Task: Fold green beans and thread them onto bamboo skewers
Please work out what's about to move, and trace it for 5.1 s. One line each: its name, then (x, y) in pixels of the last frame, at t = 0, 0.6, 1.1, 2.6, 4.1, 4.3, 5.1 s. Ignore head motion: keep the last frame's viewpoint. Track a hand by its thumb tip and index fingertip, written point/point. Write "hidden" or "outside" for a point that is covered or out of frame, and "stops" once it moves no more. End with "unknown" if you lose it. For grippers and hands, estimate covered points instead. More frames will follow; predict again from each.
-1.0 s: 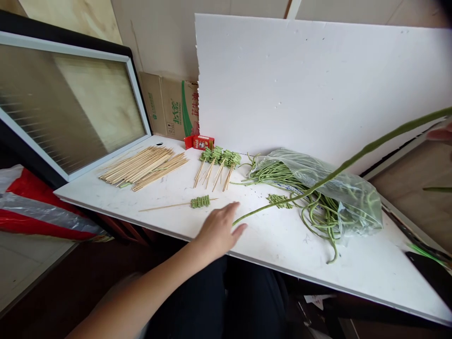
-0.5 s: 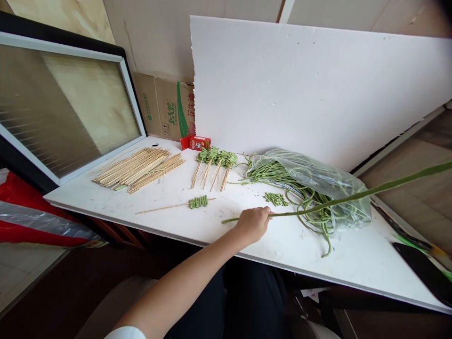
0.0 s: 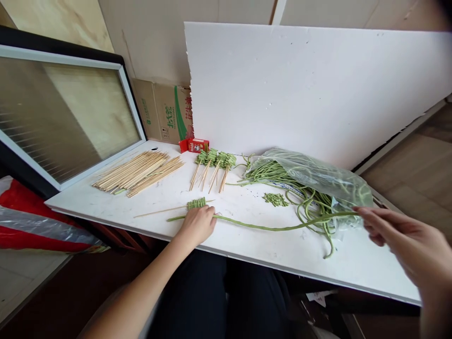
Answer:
long green bean: (272, 229) (250, 225) (222, 221) (215, 224) (205, 235) (202, 239) (197, 243)
left hand: (214, 216)/(214, 218) (246, 229)/(254, 211) (260, 236)/(266, 237) (257, 241)/(251, 250) (254, 238)/(255, 223) (252, 233)/(252, 233) (249, 233)/(249, 243)
right hand: (360, 209)/(354, 212) (291, 224)/(279, 209) (265, 242)/(258, 218) (257, 243)/(257, 245) (258, 235)/(254, 235) (261, 235)/(257, 231) (257, 240)/(255, 241)

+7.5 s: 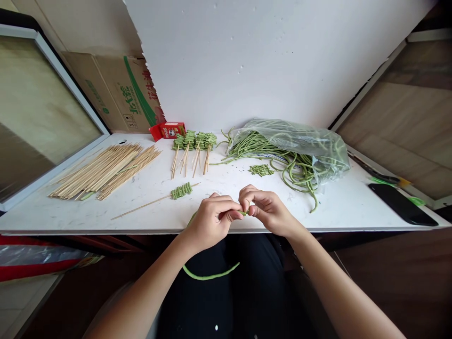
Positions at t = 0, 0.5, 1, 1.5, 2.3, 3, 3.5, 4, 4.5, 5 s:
long green bean: (194, 276) (183, 273) (184, 274) (191, 270) (196, 270) (189, 269) (195, 268) (200, 259) (202, 259) (202, 255)
left hand: (245, 210)/(243, 218) (223, 189)/(225, 192) (225, 194)/(234, 186) (239, 206)/(237, 189) (241, 211)/(241, 217) (231, 202)/(234, 201) (235, 205)/(235, 189) (237, 205)/(235, 200) (240, 208)/(237, 212) (235, 205)/(235, 211)
right hand: (247, 211)/(245, 213) (265, 181)/(266, 180) (264, 183)/(257, 181) (241, 202)/(238, 198) (254, 205)/(249, 209) (267, 188)/(254, 186) (238, 207)/(234, 199) (239, 204)/(238, 202) (246, 203)/(239, 209) (261, 197)/(257, 203)

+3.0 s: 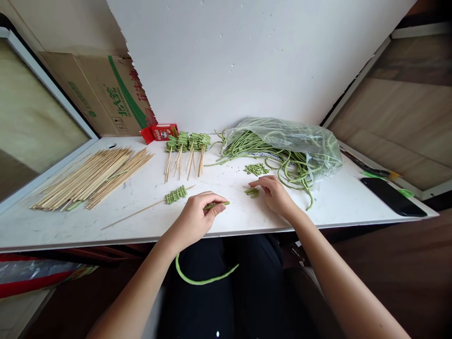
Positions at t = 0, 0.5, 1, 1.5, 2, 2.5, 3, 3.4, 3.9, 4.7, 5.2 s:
long green bean: (185, 279) (190, 278) (195, 268) (198, 268) (198, 264) (190, 264) (191, 268) (197, 269) (203, 261) (206, 259) (182, 231)
left hand: (226, 205)/(229, 203) (231, 208)/(230, 192) (233, 208)/(230, 202) (236, 211)/(233, 215) (231, 208)/(231, 214) (225, 203)/(229, 203) (225, 202)/(231, 200) (233, 206)/(229, 191) (235, 207)/(234, 208) (235, 218)/(232, 230) (197, 186)/(200, 184)
right hand: (263, 188)/(250, 186) (234, 211)/(229, 201) (234, 207)/(234, 204) (242, 205)/(235, 212) (257, 199)/(252, 205) (253, 182)/(248, 181) (267, 183)/(253, 180) (233, 212)/(229, 205) (238, 207)/(236, 204) (250, 215)/(247, 217) (253, 182)/(251, 180)

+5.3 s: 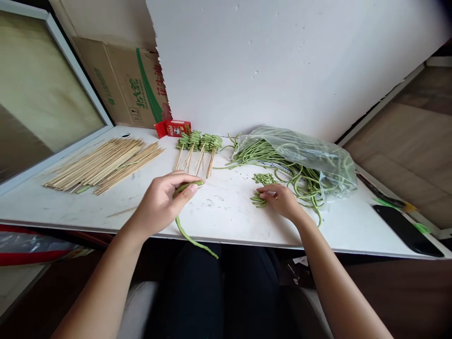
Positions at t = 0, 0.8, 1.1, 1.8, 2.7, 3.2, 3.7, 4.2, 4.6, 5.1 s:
long green bean: (182, 231) (224, 216) (224, 214) (224, 223) (208, 211) (210, 214) (230, 215) (232, 214) (230, 213) (227, 214)
left hand: (201, 185)/(204, 182) (234, 215)/(234, 182) (240, 219)/(236, 217) (243, 225)/(239, 239) (231, 208)/(228, 216) (233, 214)/(231, 217) (237, 216)/(234, 194) (243, 219)/(239, 217) (244, 218)/(240, 216) (242, 217)/(239, 221)
right hand: (261, 192)/(258, 191) (236, 223)/(233, 206) (244, 213)/(239, 207) (244, 223)/(244, 229) (267, 192)/(264, 187) (269, 188)/(259, 186) (243, 217)/(238, 207) (243, 216)/(241, 211) stops

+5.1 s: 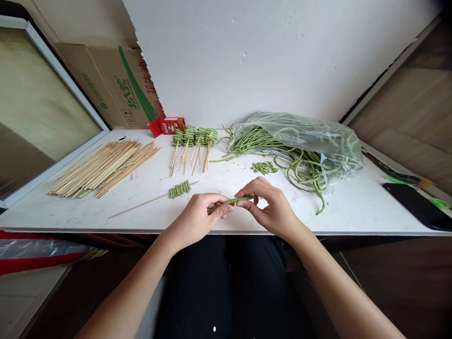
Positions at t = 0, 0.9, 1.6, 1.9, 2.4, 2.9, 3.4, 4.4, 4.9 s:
long green bean: (220, 204) (207, 207) (211, 207) (219, 202) (234, 208) (220, 210) (217, 213) (225, 208) (226, 209)
short green bean piece: hidden (273, 180) (261, 185) (261, 186) hidden hidden hidden hidden hidden
short green bean piece: hidden hidden hidden hidden hidden hidden (253, 196) (260, 185) hidden
left hand: (235, 206)/(234, 211) (228, 206)/(226, 218) (229, 205)/(235, 203) (227, 206)/(235, 194) (239, 216)/(238, 195) (241, 211)/(240, 213) (239, 215)/(237, 223) (234, 210)/(240, 198) (242, 216)/(233, 189)
right hand: (237, 202)/(235, 200) (267, 181)/(264, 182) (270, 174)/(259, 176) (271, 173)/(260, 176) (239, 208)/(235, 204) (239, 206)/(238, 206) (257, 197)/(254, 197) (266, 176)/(258, 178) (239, 206)/(235, 203)

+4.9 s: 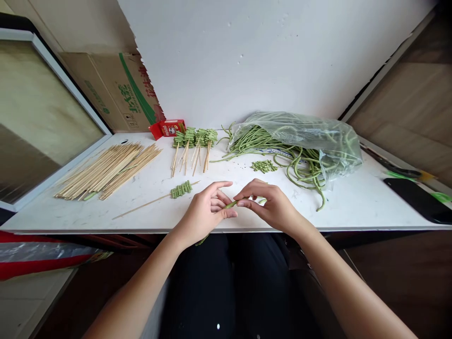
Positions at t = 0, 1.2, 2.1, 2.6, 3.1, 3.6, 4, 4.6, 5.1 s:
long green bean: (226, 207) (216, 210) (213, 207) (214, 205) (233, 204) (219, 211) (219, 216) (182, 213) (183, 216)
short green bean piece: hidden (241, 205) (265, 176) (261, 183) hidden hidden hidden hidden hidden
left hand: (242, 213)/(233, 187) (239, 209)/(234, 218) (234, 202)/(234, 208) (231, 202)/(235, 189) (239, 209)/(235, 194) (240, 210)/(240, 213) (242, 215)/(242, 223) (235, 208)/(237, 210) (232, 208)/(239, 205)
right hand: (238, 203)/(235, 201) (245, 202)/(243, 203) (268, 176)/(266, 174) (268, 178)/(261, 175) (239, 202)/(237, 199) (239, 204)/(239, 207) (245, 216)/(242, 215) (271, 176)/(268, 175) (272, 172)/(268, 177)

